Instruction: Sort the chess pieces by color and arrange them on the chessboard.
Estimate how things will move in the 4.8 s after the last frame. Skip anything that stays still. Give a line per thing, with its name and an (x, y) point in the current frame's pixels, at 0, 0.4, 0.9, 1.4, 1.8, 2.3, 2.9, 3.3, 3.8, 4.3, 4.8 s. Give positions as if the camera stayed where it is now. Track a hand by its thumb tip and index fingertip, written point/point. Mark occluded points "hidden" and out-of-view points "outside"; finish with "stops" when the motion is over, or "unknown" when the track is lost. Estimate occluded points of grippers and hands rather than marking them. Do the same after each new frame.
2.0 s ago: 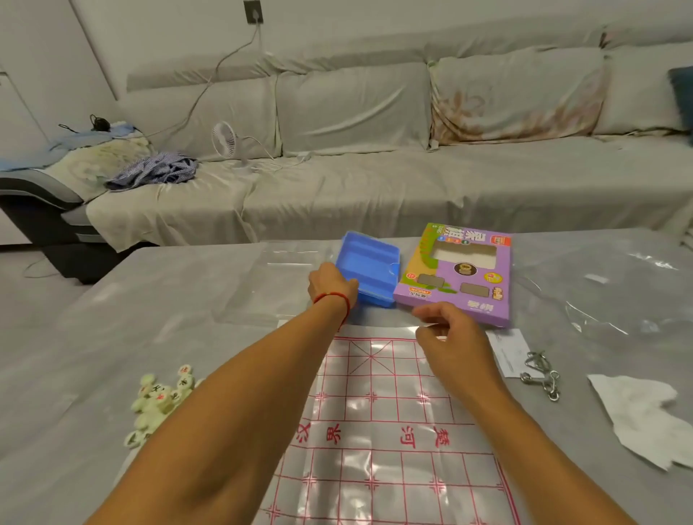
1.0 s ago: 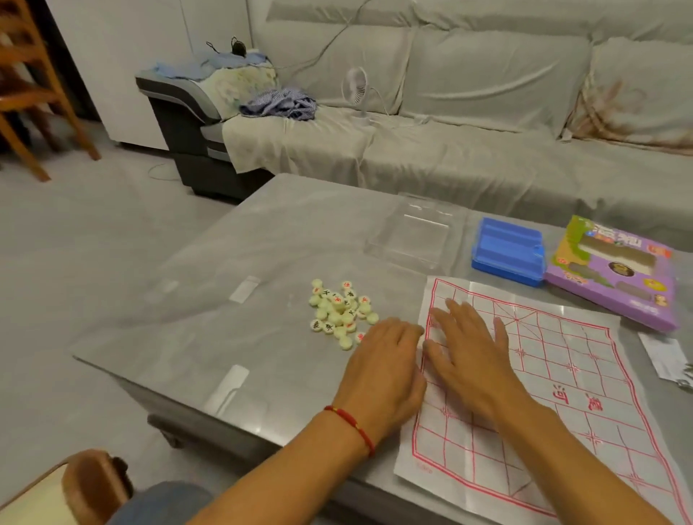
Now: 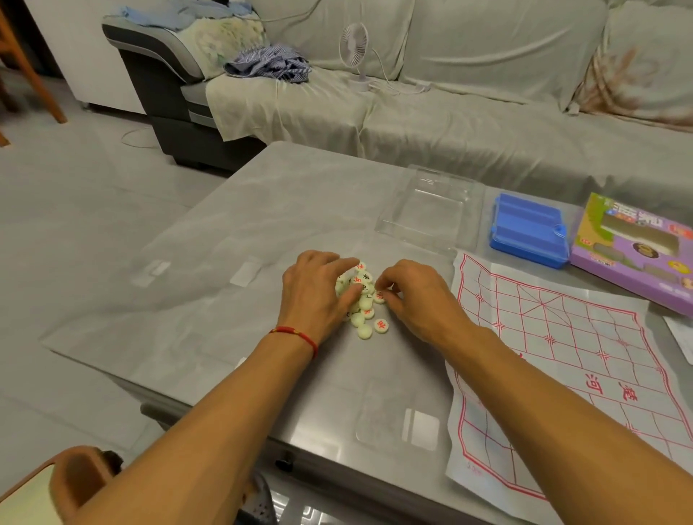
round chess piece with red character: (356, 280) (347, 284) (326, 348) (325, 355) (321, 361) (319, 363) (319, 363) (319, 363) (306, 361) (292, 358) (295, 375)
round chess piece with red character: (381, 326) (381, 326) (381, 326) (380, 341) (327, 379) (314, 385) stops
round chess piece with red character: hidden hidden hidden (388, 332) (340, 360) (337, 366) stops
round chess piece with red character: hidden hidden hidden hidden hidden hidden hidden (364, 331) (367, 340) (358, 391) (343, 407)
round chess piece with black character: hidden hidden hidden hidden (330, 313) (312, 309) (293, 303) (280, 300) stops
round chess piece with black character: hidden hidden hidden hidden (343, 316) (335, 312) (326, 308) (302, 305) stops
left hand: (361, 279)/(353, 260) (353, 285)/(344, 274) (331, 344)/(333, 335) (329, 348)/(332, 339) (324, 366)/(330, 341) (332, 302)/(335, 297) (296, 292)/(298, 290) (266, 295)/(281, 290) (346, 364)/(351, 339) (294, 354)/(305, 345) (313, 357)/(316, 330)
right hand: (382, 290)/(376, 285) (383, 287)/(379, 281) (382, 304)/(377, 291) (383, 336)/(381, 330) (322, 372)/(333, 356) (337, 309)/(340, 303) (322, 303)/(325, 292) (330, 298)/(329, 292) (371, 323)/(364, 321) (360, 367)/(353, 363) (365, 319)/(368, 309)

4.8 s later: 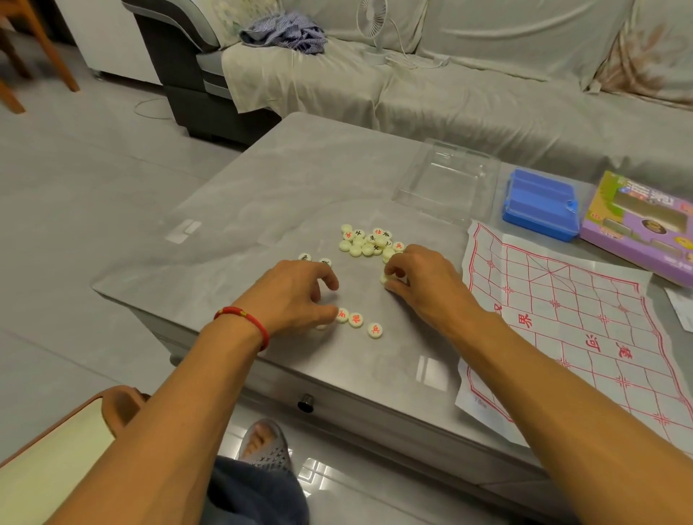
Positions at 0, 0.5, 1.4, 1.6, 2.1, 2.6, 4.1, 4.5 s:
round chess piece with black character: hidden hidden hidden (406, 291) (323, 261) stops
round chess piece with red character: hidden hidden hidden hidden hidden (389, 258) (345, 313) (345, 313)
round chess piece with black character: hidden hidden hidden hidden hidden hidden (379, 272) (334, 265)
left hand: (337, 307)/(339, 284) (369, 289)/(366, 262) (317, 264)/(315, 252) (317, 263)/(329, 255) (352, 273)/(364, 269) (379, 273)/(379, 250) (284, 263)/(306, 253) (301, 269)/(319, 255)
right hand: (384, 278)/(386, 270) (371, 271)/(368, 289) (426, 269)/(430, 266) (410, 286)/(403, 283) (392, 263)/(400, 250) (394, 251)/(391, 251) (389, 275)/(376, 265) (359, 266)/(352, 259)

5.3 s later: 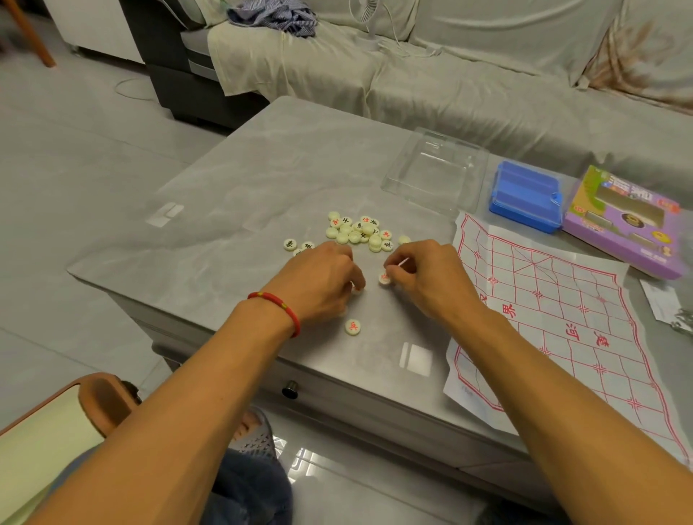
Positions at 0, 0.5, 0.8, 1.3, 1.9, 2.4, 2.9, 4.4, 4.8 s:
round chess piece with red character: (356, 288) (348, 298) (348, 305) stops
round chess piece with red character: (384, 278) (371, 303) stops
round chess piece with black character: (387, 246) (387, 246) (387, 246) (339, 264) hidden hidden hidden hidden hidden
round chess piece with black character: hidden hidden hidden hidden hidden (360, 242) (322, 270) hidden (318, 253)
round chess piece with red character: hidden hidden hidden hidden hidden hidden (375, 245) (357, 292) (355, 299)
left hand: (349, 282)/(368, 278) (336, 283)/(356, 285) (333, 284)/(353, 295) (276, 247)/(295, 246) (302, 247)/(329, 236) (340, 246)/(354, 225) (319, 270)/(332, 257) (323, 276)/(318, 268) (307, 242)/(296, 241)
right hand: (386, 265)/(385, 261) (373, 290)/(369, 292) (380, 265)/(377, 258) (356, 276)/(341, 256) (372, 245)/(379, 241) (369, 235)/(363, 239) (391, 252)/(376, 239) (356, 280)/(358, 279) (367, 255)/(367, 252)

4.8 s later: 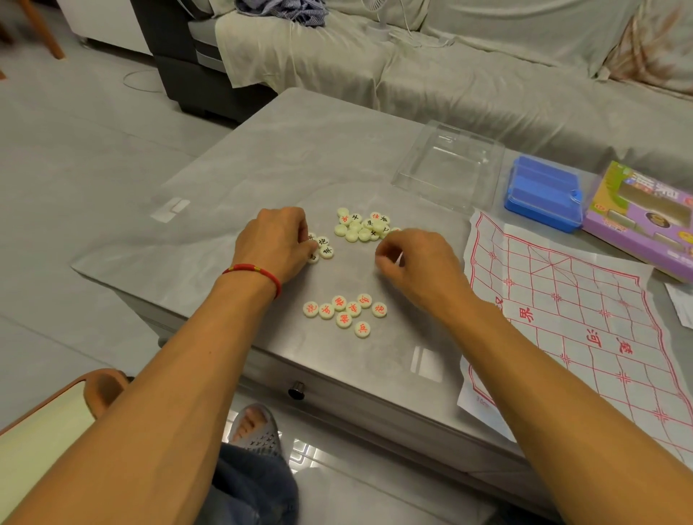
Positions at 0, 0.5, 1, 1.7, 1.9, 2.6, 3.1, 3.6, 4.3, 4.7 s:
round chess piece with black character: hidden hidden (375, 248) (349, 259) (337, 254) hidden hidden hidden hidden hidden
round chess piece with black character: hidden hidden hidden hidden hidden (376, 270) (373, 276) (373, 276) (373, 276) (331, 259)
round chess piece with black character: hidden hidden hidden hidden hidden hidden hidden hidden (388, 269) (343, 262)
left hand: (316, 240)/(304, 239) (331, 231)/(327, 230) (347, 246)/(352, 231) (328, 284)/(328, 283) (332, 272)/(332, 274) (328, 255)/(340, 250) (361, 237)/(361, 230) (356, 237)/(366, 235) (323, 254)/(330, 254) (307, 248)/(309, 245)
right hand: (378, 254)/(377, 251) (378, 232)/(378, 227) (375, 246)/(377, 234) (352, 251)/(349, 251) (344, 241)/(343, 242) (388, 257)/(380, 260) (378, 229)/(367, 221) (381, 230)/(381, 233) (379, 277)/(373, 257) (333, 261)/(339, 252)

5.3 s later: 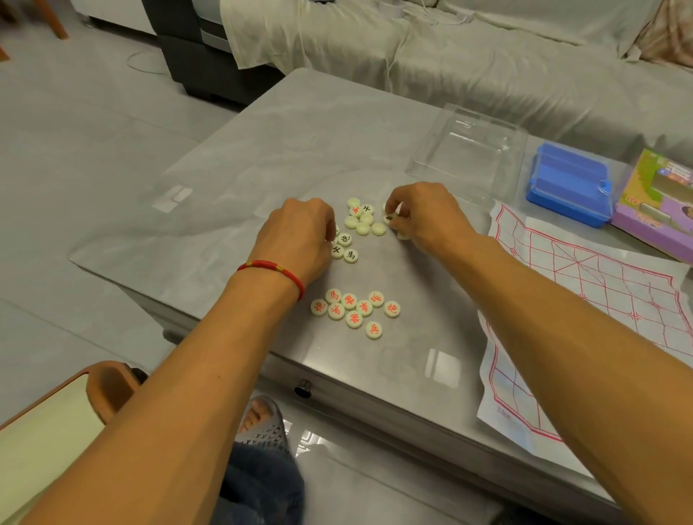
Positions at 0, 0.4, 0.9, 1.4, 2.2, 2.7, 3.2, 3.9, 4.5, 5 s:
round chess piece with black character: (392, 217) (388, 220) (394, 281) (383, 290) hidden hidden hidden hidden hidden hidden
round chess piece with black character: hidden hidden (406, 280) (417, 291) (417, 291) (417, 291) hidden hidden hidden hidden
round chess piece with red character: (389, 208) (389, 208) (389, 208) (389, 208) (386, 205) (429, 223) (422, 281) (401, 315) stops
left hand: (321, 238)/(330, 230) (327, 233)/(334, 221) (355, 256)/(372, 249) (364, 274)/(384, 278) (389, 275)/(397, 277) (384, 252)/(394, 244) (378, 258)/(382, 253) (375, 239)/(386, 234) (396, 245)/(407, 237) (403, 220)/(411, 219)
right hand: (395, 220)/(388, 210) (394, 226)/(393, 215) (391, 287)/(394, 274) (400, 279)/(412, 268) (389, 205)/(386, 198) (425, 225)/(425, 213) (419, 283)/(413, 267) (394, 278)/(393, 262) (430, 238)/(425, 234) (450, 246)/(439, 240)

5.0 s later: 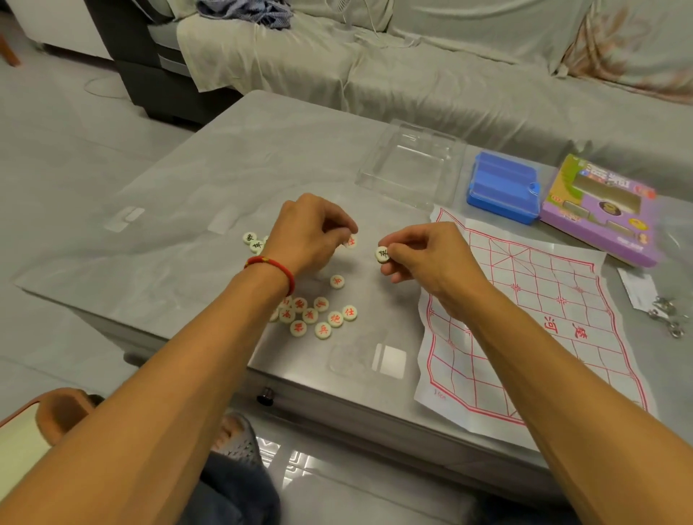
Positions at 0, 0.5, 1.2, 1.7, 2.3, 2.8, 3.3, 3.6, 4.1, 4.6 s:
round chess piece with red character: (337, 281) (337, 281) (332, 304) stops
round chess piece with red character: (350, 240) (300, 283) (300, 292) stops
round chess piece with black character: (383, 253) (333, 253) (319, 257) stops
round chess piece with red character: hidden hidden hidden hidden hidden (313, 235) (339, 248) (340, 252) (335, 290) (335, 290)
left hand: (347, 226)/(355, 225) (292, 268)/(305, 271) (296, 275)/(307, 279) (279, 248)/(297, 248) (314, 255)/(306, 248) (273, 286)/(282, 279) (271, 264)/(288, 258) (277, 262)/(287, 253) (275, 252)/(284, 243) (282, 237)/(288, 226)
right hand: (391, 247)/(382, 243) (336, 247)/(328, 243) (325, 277)/(323, 278) (330, 231)/(332, 236) (325, 236)/(326, 241) (318, 238)/(314, 231) (347, 241)/(343, 244) (348, 243)/(345, 245) (333, 254)/(332, 254) (307, 223)/(307, 218)

